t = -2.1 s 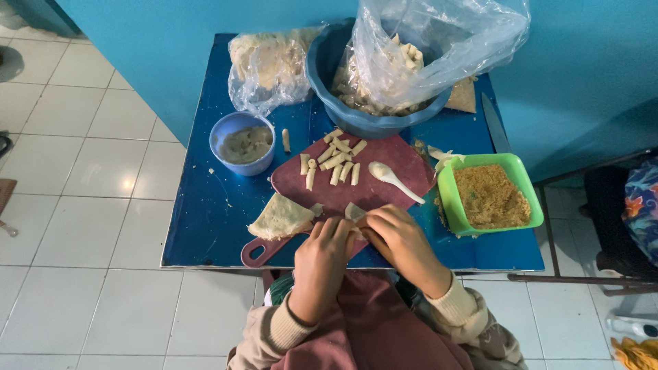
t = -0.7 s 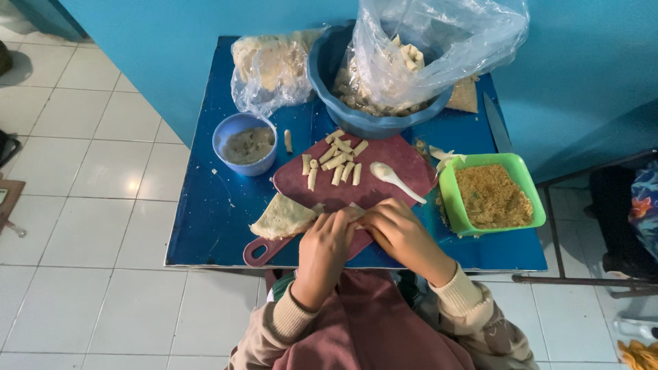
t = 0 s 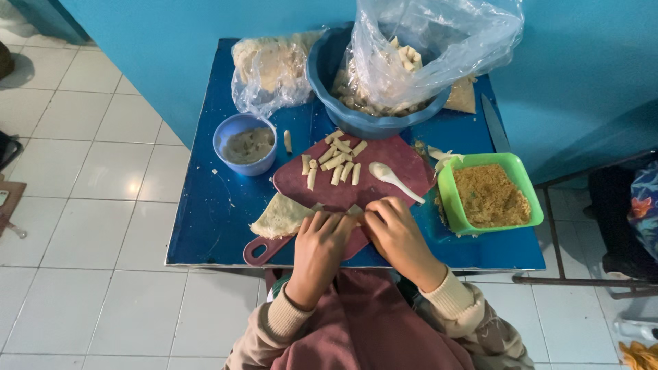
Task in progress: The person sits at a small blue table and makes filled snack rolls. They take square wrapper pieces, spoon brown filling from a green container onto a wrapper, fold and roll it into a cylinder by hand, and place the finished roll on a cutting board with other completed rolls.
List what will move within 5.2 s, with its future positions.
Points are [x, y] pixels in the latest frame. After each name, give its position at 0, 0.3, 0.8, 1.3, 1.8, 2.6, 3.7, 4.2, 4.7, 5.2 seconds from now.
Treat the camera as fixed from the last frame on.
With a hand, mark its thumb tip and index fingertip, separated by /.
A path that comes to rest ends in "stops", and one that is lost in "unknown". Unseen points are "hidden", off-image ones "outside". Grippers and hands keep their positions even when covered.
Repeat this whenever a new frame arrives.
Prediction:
white plastic spoon: [393, 179] [393, 179] [393, 179] [393, 179] [393, 179] [393, 179] [325, 225] [327, 229] [328, 240] [366, 190]
pale snack roll wrapper: [355, 214] [353, 210] [354, 210] [349, 203] [352, 181] [317, 200] stops
pale snack roll wrapper: hidden hidden hidden hidden [290, 211] [242, 194] [320, 240] [312, 248] [310, 253] [321, 246]
left hand: [349, 229]/[352, 219] [349, 227]/[353, 214] [340, 231]/[348, 205] [302, 224]/[301, 196] [295, 230]/[289, 222] [235, 214]/[231, 205] [324, 264]/[328, 251] [313, 278]/[318, 266] [312, 284]/[315, 269] [317, 276]/[320, 263]
right hand: [371, 228]/[365, 216] [368, 229]/[362, 216] [369, 225]/[360, 210] [360, 216]/[353, 193] [367, 199]/[361, 192] [317, 235]/[296, 218] [349, 247]/[328, 227] [340, 252]/[320, 231] [341, 262]/[321, 242] [372, 214]/[366, 202]

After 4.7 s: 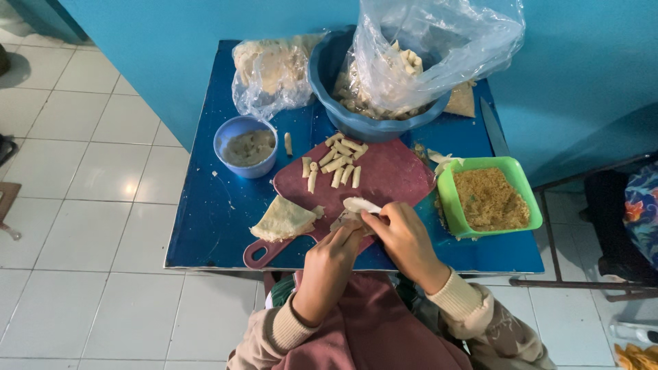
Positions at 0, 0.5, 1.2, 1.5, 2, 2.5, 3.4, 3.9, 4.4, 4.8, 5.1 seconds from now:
white plastic spoon: [370, 208] [401, 167] [397, 177] stops
pale snack roll wrapper: [352, 221] [361, 216] [367, 216] [365, 216] [365, 216] [366, 217] [362, 211] [366, 213] [367, 212] [364, 209] [364, 207]
left hand: [357, 244]/[360, 231] [360, 238]/[364, 227] [355, 237]/[360, 218] [348, 227]/[338, 214] [350, 223]/[339, 209] [362, 229]/[342, 205] [362, 228]/[347, 207] [357, 224]/[355, 217] [358, 230]/[364, 216] [361, 224]/[362, 207] [361, 223]/[362, 207]
right hand: [379, 228]/[364, 209] [405, 188]/[401, 178] [473, 178]/[475, 174] [469, 209]/[469, 198] [478, 196]/[477, 197] [390, 209]/[393, 205] [367, 222]/[366, 213] [381, 218]/[386, 211] [375, 217]/[381, 204] [374, 221]/[377, 206] [374, 223]/[373, 212]

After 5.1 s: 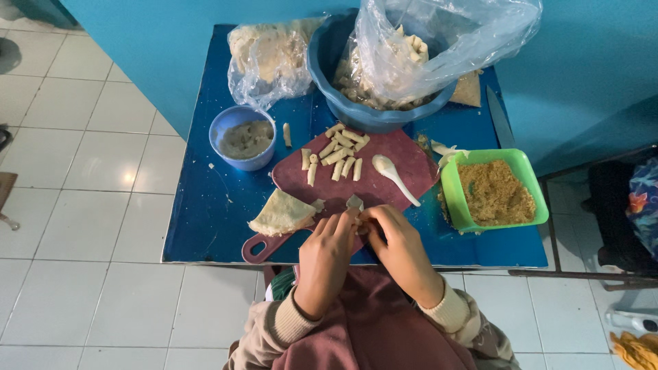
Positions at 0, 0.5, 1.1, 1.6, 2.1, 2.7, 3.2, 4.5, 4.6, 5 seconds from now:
pale snack roll wrapper: [356, 210] [357, 211] [361, 213] [358, 207] [356, 205] [355, 202] [353, 201] [351, 190] [350, 191] [356, 200]
left hand: [353, 228]/[354, 210] [354, 230]/[355, 226] [348, 235]/[357, 218] [356, 218]/[352, 216] [354, 221]/[350, 210] [350, 218]/[351, 208] [347, 210]/[347, 199] [339, 212]/[343, 183] [324, 211]/[329, 186] [312, 214]/[302, 194]
right hand: [368, 227]/[366, 215] [370, 227]/[365, 214] [367, 239]/[371, 222] [363, 219]/[364, 213] [368, 226]/[362, 211] [369, 217]/[362, 204] [365, 214]/[360, 202] [364, 205]/[355, 185] [362, 203]/[354, 187] [365, 204]/[358, 194]

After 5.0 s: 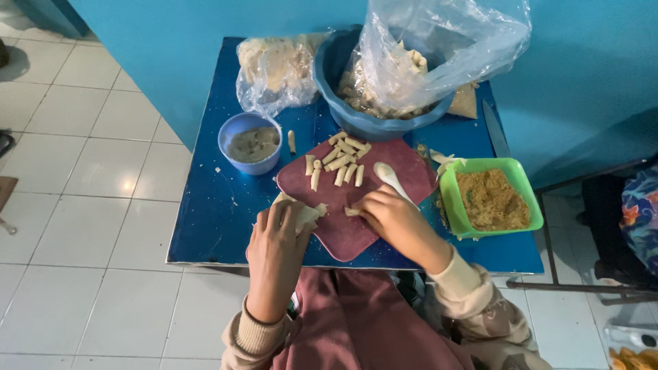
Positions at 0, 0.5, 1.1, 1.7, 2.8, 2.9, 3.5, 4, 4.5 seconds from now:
white plastic spoon: [392, 179] [392, 179] [391, 168] [393, 186] [379, 194] [383, 191] [400, 172] stops
pale snack roll wrapper: [354, 212] [365, 157] stops
pale snack roll wrapper: hidden [299, 204] [300, 171] [366, 211] [360, 209] [362, 208] stops
left hand: [309, 227]/[299, 206] [293, 210]/[290, 207] [294, 191]/[294, 180] [372, 234]/[375, 224] [369, 236]/[376, 218] [369, 237]/[375, 219] [369, 236]/[377, 215] [349, 220]/[335, 206] [345, 214]/[338, 213]
right hand: [363, 216]/[356, 205] [333, 225]/[314, 208] [373, 194]/[370, 179] [400, 200]/[397, 186] [389, 213]/[372, 197] [393, 211]/[378, 195] [410, 202]/[410, 194] [472, 208]/[475, 207] [477, 196]/[474, 198]

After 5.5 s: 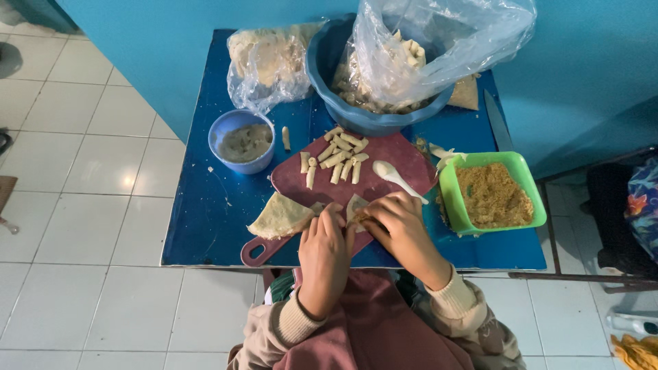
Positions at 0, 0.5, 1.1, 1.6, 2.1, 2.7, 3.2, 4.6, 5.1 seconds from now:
left hand: [353, 224]/[338, 206] [355, 226]/[342, 210] [359, 227]/[345, 210] [359, 225]/[345, 211] [359, 231]/[359, 222] [356, 230]/[360, 214] [356, 230]/[362, 209] [358, 224]/[358, 215] [361, 219]/[357, 216]
right hand: [363, 225]/[363, 211] [374, 218]/[371, 207] [365, 223]/[362, 210] [370, 218]/[371, 209] [382, 217]/[387, 208] [379, 213]/[377, 206] [379, 211]/[373, 205] [374, 233]/[370, 215] [371, 218]/[372, 210]

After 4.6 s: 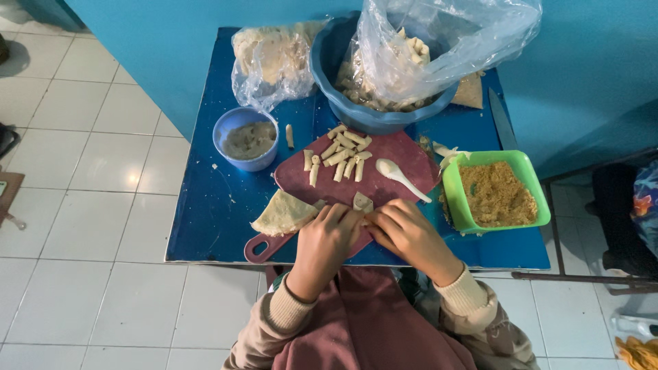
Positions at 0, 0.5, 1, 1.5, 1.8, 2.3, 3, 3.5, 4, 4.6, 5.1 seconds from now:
pale snack roll wrapper: [363, 206] [363, 206] [363, 205] [362, 203] [361, 202] [361, 201] [356, 193] [362, 190] [383, 165] [381, 182] [381, 182]
pale snack roll wrapper: hidden hidden hidden hidden hidden hidden hidden hidden [315, 205] [312, 207] [303, 208]
left hand: [359, 223]/[359, 214] [361, 218]/[357, 216] [359, 218]/[358, 197] [361, 218]/[359, 209] [358, 213]/[359, 203] [358, 212]/[357, 203] [346, 214]/[349, 183] [315, 212]/[314, 190] [313, 213]/[309, 204] [308, 211]/[305, 206] [289, 201]/[287, 196]
right hand: [375, 233]/[371, 214] [372, 218]/[373, 210] [373, 226]/[372, 211] [375, 218]/[371, 206] [374, 215]/[370, 204] [377, 212]/[371, 199] [373, 208]/[361, 187] [371, 199]/[363, 184] [392, 174]/[396, 161] [344, 224]/[328, 206] [332, 231]/[317, 214]

